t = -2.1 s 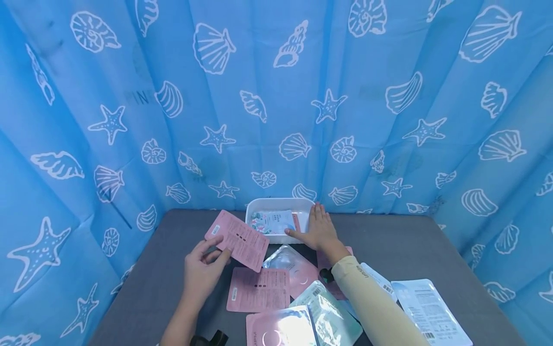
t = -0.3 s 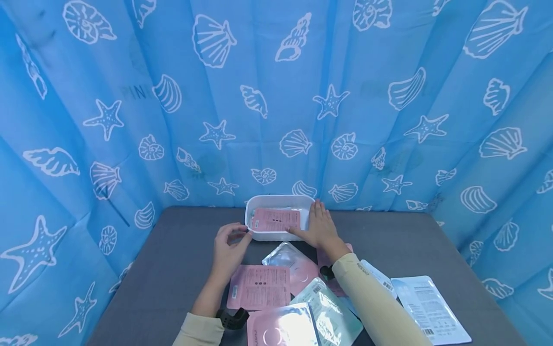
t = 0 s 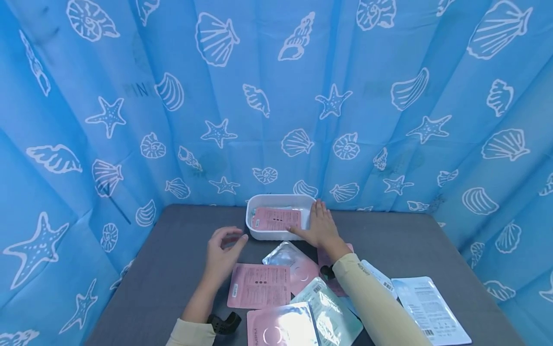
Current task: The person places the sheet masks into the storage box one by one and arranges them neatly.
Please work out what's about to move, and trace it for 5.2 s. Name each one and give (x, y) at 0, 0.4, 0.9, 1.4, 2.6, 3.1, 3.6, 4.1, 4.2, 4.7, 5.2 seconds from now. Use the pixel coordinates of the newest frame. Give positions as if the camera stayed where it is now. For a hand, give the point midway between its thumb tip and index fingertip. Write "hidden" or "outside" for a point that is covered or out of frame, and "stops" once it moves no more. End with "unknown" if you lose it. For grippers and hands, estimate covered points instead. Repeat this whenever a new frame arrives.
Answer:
pink and silver gradient sheet mask packet: (283, 328) (283, 328) (283, 328) (283, 328) (283, 328) (285, 330) (283, 329) (279, 329) (277, 328) (265, 319) (254, 306)
left hand: (249, 234) (247, 249) (253, 271) (273, 287) (308, 340) (309, 337) (302, 334) (299, 331) (298, 330) (285, 307) (270, 283)

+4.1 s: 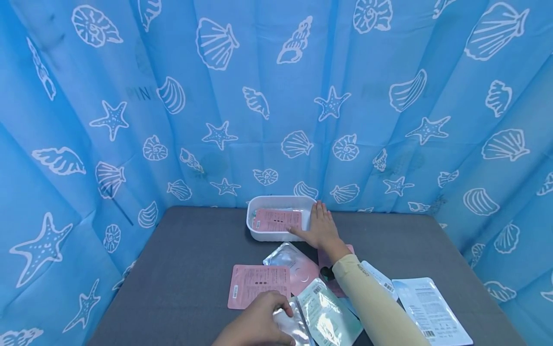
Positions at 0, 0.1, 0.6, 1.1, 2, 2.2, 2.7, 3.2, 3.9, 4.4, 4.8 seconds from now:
pink and silver gradient sheet mask packet: (278, 329) (276, 328) (264, 320) (253, 306) (246, 269) (244, 261) (245, 245) (244, 245) (246, 228) (241, 221) (242, 218)
left hand: (298, 332) (297, 331) (285, 307) (270, 284) (250, 251) (246, 245) (241, 233) (239, 229) (238, 219) (235, 216) (240, 216)

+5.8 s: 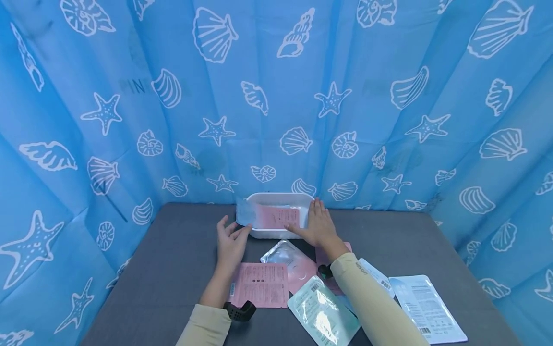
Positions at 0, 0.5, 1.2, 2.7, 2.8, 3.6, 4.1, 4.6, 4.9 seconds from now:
pink and silver gradient sheet mask packet: (260, 214) (273, 215) stops
pink sheet mask packet with printed text: (257, 285) (257, 285) (257, 285) (256, 288) (256, 288) (252, 295) (252, 297) (249, 294) (248, 292)
left hand: (244, 219) (243, 218) (253, 235) (282, 288) (281, 288) (274, 288) (269, 291) (268, 282) (266, 278)

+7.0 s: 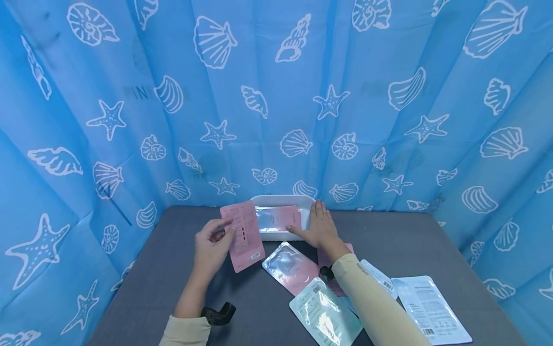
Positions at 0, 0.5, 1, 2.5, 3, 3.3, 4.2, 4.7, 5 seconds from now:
pink sheet mask packet with printed text: (243, 235) (236, 226) (236, 219) (266, 215) (272, 216) stops
left hand: (238, 224) (228, 215) (231, 214) (247, 222) (247, 224) (248, 230) (264, 253) (272, 260) (274, 263)

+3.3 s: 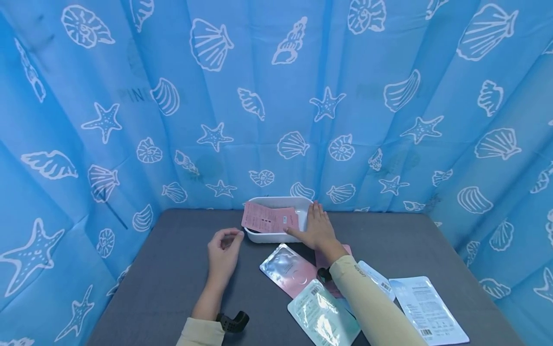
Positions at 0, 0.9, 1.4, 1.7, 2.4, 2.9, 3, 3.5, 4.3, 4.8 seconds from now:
left hand: (246, 232) (261, 255) (270, 263) (272, 265) (277, 269) (275, 267) (276, 266) (282, 266) (285, 268) (273, 264)

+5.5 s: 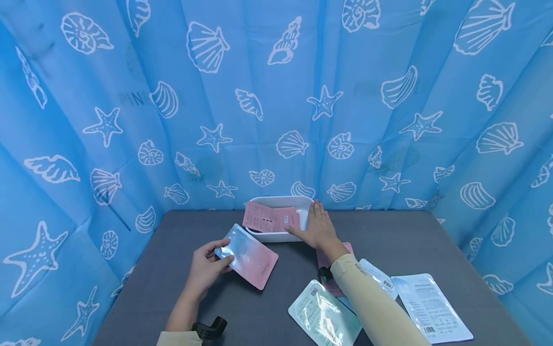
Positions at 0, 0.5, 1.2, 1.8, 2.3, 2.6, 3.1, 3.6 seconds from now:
pink and silver gradient sheet mask packet: (247, 257) (236, 232) (241, 222) (242, 217) (248, 215) (267, 217) (285, 219) (285, 219)
left hand: (237, 250) (228, 231) (233, 220) (233, 215) (239, 215) (242, 215) (251, 223) (255, 234)

